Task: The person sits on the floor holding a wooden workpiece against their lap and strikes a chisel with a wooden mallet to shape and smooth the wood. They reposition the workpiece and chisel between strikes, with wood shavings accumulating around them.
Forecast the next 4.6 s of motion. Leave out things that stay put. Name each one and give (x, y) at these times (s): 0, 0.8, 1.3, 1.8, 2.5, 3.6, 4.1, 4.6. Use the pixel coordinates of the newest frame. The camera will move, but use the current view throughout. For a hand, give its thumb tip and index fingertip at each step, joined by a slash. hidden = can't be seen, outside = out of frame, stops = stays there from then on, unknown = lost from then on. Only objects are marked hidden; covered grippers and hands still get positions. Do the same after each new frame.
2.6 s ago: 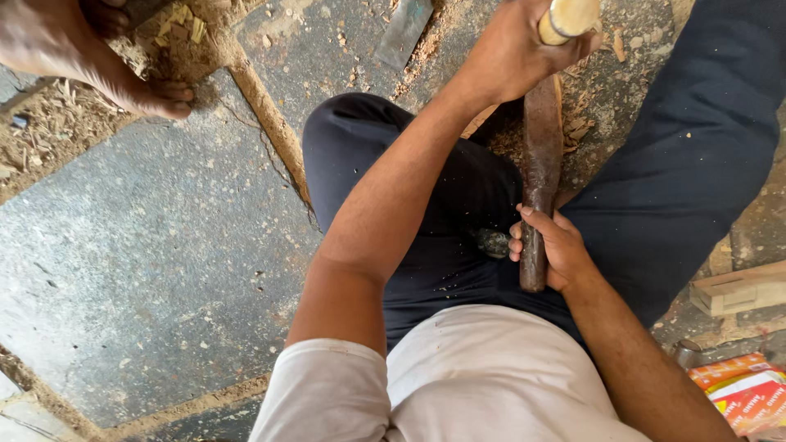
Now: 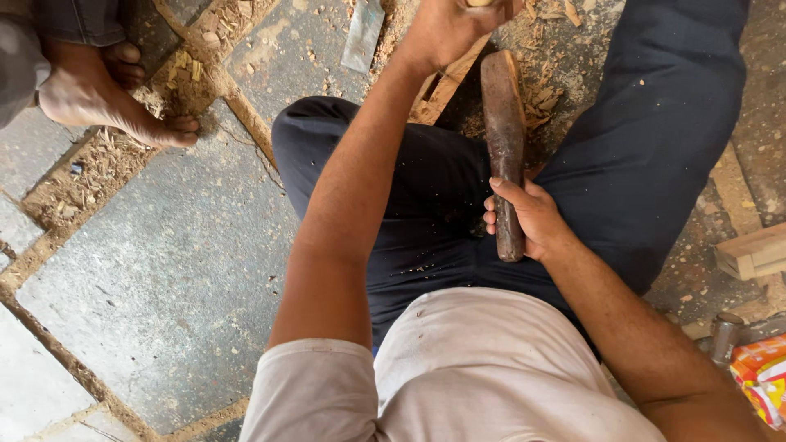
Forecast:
chisel with pale wooden handle: (476, 5) outside (430, 33) (435, 41) hidden (459, 22) (456, 30) (454, 36)
wooden club mallet: (506, 153) (714, 62) outside (464, 23) (453, 22) outside (535, 84) (538, 141)
left hand: (494, 0)/outside (480, 12)/(467, 9) (472, 34)/(461, 22) (460, 49)/(455, 23) (456, 36)/(456, 27) (491, 30)/(480, 17) (481, 42)/outside (488, 58)/(473, 28)
right hand: (495, 182)/(495, 181) (672, 46)/(671, 28) (539, 117)/(578, 64) (537, 93)/(566, 46) (531, 103)/(565, 70) (598, 119)/(607, 94) (546, 176)/(562, 143) (529, 169)/(514, 176)

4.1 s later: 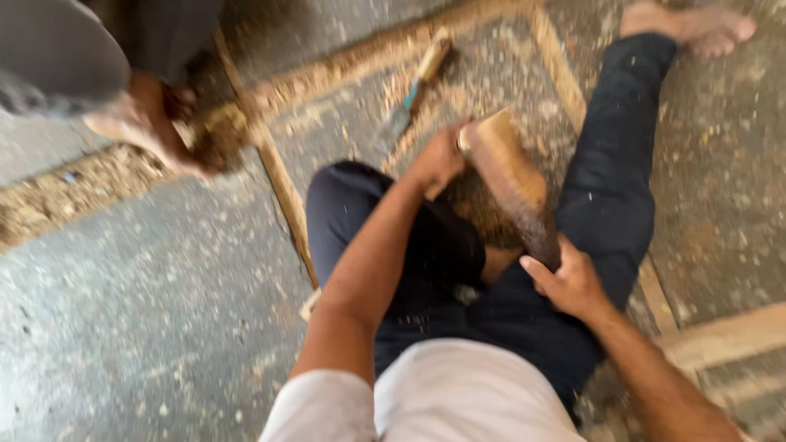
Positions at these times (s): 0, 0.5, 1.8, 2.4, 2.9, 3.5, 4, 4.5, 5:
chisel with pale wooden handle: (463, 142) (465, 145) (439, 188) (496, 150) (490, 148) (531, 220) (537, 209) (538, 207) (532, 194)
wooden club mallet: (518, 190) (514, 236) (511, 242) (509, 242) (506, 245) (517, 206) (525, 237) (527, 232) (699, 286)
left hand: (480, 154)/(478, 116) (488, 165)/(478, 144) (459, 191)/(450, 190) (545, 137)/(518, 129) (516, 156)/(491, 133) (551, 231)/(570, 221) (563, 217)/(582, 205) (566, 218)/(587, 209) (552, 207)/(562, 180)
right hand: (524, 260)/(535, 238) (506, 256)/(493, 261) (503, 272)/(488, 272) (499, 269)/(486, 271) (495, 272)/(483, 272) (510, 265)/(498, 271) (513, 265)/(504, 268) (519, 262)/(509, 265) (643, 298)/(656, 273)

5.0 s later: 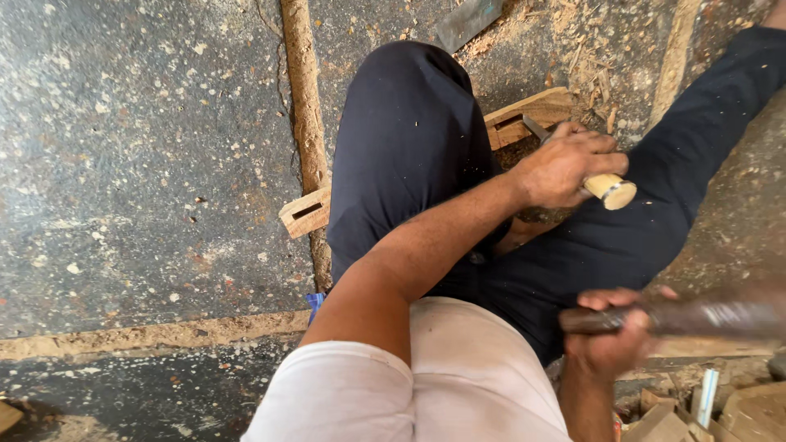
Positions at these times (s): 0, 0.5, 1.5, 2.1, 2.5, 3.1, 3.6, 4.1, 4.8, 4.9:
chisel with pale wooden handle: (580, 169) (601, 150) (566, 70) (533, 77) (513, 82) (486, 87) (465, 92) (469, 107) (476, 129) (490, 129)
wooden club mallet: (700, 319) (712, 235) outside outside (628, 45) (660, 63) (595, 137) (598, 129) (594, 214) (595, 217)
left hand: (592, 190)/(623, 169) (610, 167)/(642, 135) (604, 92)/(590, 81) (559, 99)/(552, 88) (522, 94)/(530, 86) (518, 94)/(517, 73) (515, 94)/(520, 71) (512, 85)/(517, 73) (467, 97)/(463, 112) (497, 102)/(487, 113)
right hand: (645, 312)/(660, 291) (620, 283)/(632, 277) (666, 300)/(686, 274) (694, 229)/(701, 215) (628, 227)/(688, 165) (617, 236)/(653, 189) (583, 207)/(613, 171) (583, 195)/(629, 141) (563, 266)/(580, 263) (564, 268)/(577, 267)

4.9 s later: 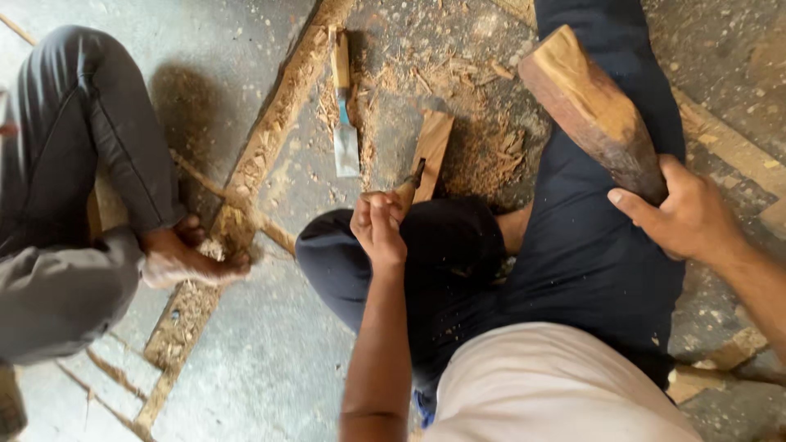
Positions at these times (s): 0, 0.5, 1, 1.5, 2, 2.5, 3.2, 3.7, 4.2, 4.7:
chisel with pale wooden handle: (402, 196) (412, 110) (434, 101) (413, 129) (425, 102) (437, 98) (455, 105) (449, 105) (450, 144) (422, 143)
wooden club mallet: (602, 123) (628, 127) (624, 123) (647, 102) (696, 63) (778, 212) (699, 233) (676, 54) (547, 116) (695, 156)
left hand: (382, 185)/(391, 189) (444, 100)/(434, 112) (472, 81)/(446, 76) (451, 141)/(436, 129) (457, 116)/(446, 103) (464, 116)/(459, 96) (475, 125)/(473, 98) (472, 124)/(464, 109) (457, 155)/(452, 125) (457, 109)/(439, 89)
right hand: (617, 197)/(648, 174) (628, 192)/(644, 190) (623, 188)/(632, 183) (643, 165)/(650, 161) (667, 149)/(683, 155) (752, 245)/(745, 199) (609, 234)/(626, 189) (645, 192)/(652, 198) (574, 177)/(588, 159) (683, 221)/(694, 222)

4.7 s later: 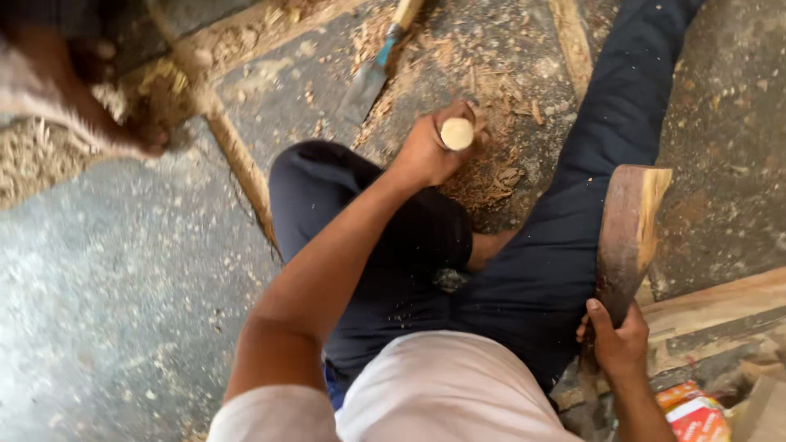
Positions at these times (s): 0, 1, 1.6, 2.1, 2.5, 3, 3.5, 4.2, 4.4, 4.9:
chisel with pale wooden handle: (454, 135) (453, 86) (515, 89) (511, 98) (480, 120) (485, 110) (490, 101) (492, 104) (498, 99) (484, 119)
wooden club mallet: (623, 258) (650, 269) (680, 256) (623, 212) (576, 176) (642, 248) (640, 260) (626, 246) (622, 242) (611, 231)
left hand: (508, 124)/(500, 96) (499, 93)/(480, 89) (538, 103)/(534, 65) (527, 118)/(530, 100) (491, 141)/(491, 113) (566, 61)/(530, 72) (506, 118)/(495, 98) (501, 131)/(511, 111) (511, 124)/(517, 101) (495, 124)/(492, 119)
right hand: (593, 301)/(597, 304) (616, 318)/(615, 318) (627, 306)/(627, 310) outside (558, 235)/(561, 229) (602, 294)/(599, 296) (601, 299)/(601, 298) outside (601, 27)/outside (577, 289)/(586, 288)

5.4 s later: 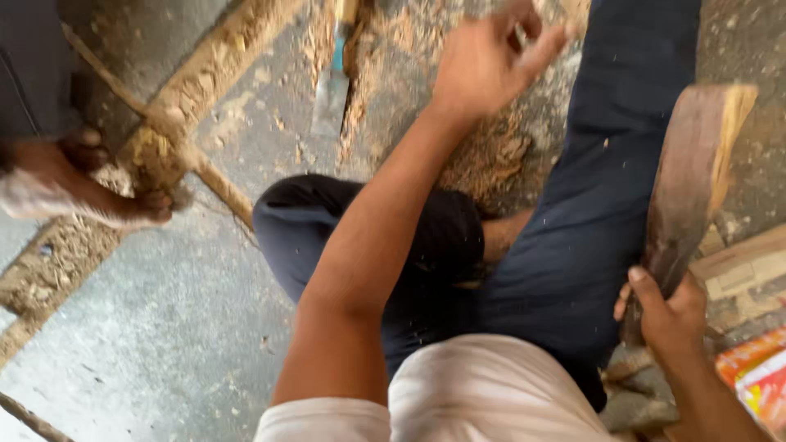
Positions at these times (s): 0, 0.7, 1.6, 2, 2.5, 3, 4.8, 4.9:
chisel with pale wooden handle: (513, 43) (475, 61) (390, 120) (430, 88) (411, 94) (427, 97) hidden (480, 33)
wooden club mallet: (682, 209) (678, 231) (701, 314) (710, 268) (720, 217) (394, 115) (623, 192) (622, 201)
left hand: (554, 55)/(523, 63) (508, 63)/(480, 55) (439, 116)/(414, 118) (469, 90)/(452, 74) (458, 103)/(440, 95) (454, 104)/(447, 87) (518, 8)/(497, 17) (515, 25)/(495, 28)
right hand: (635, 271)/(637, 275) (626, 291)/(630, 291) (697, 295)/(677, 323) (693, 270)/(694, 279) (695, 223)/(703, 195) (483, 239)/(508, 149) (606, 270)/(612, 273) (607, 273)/(611, 275)

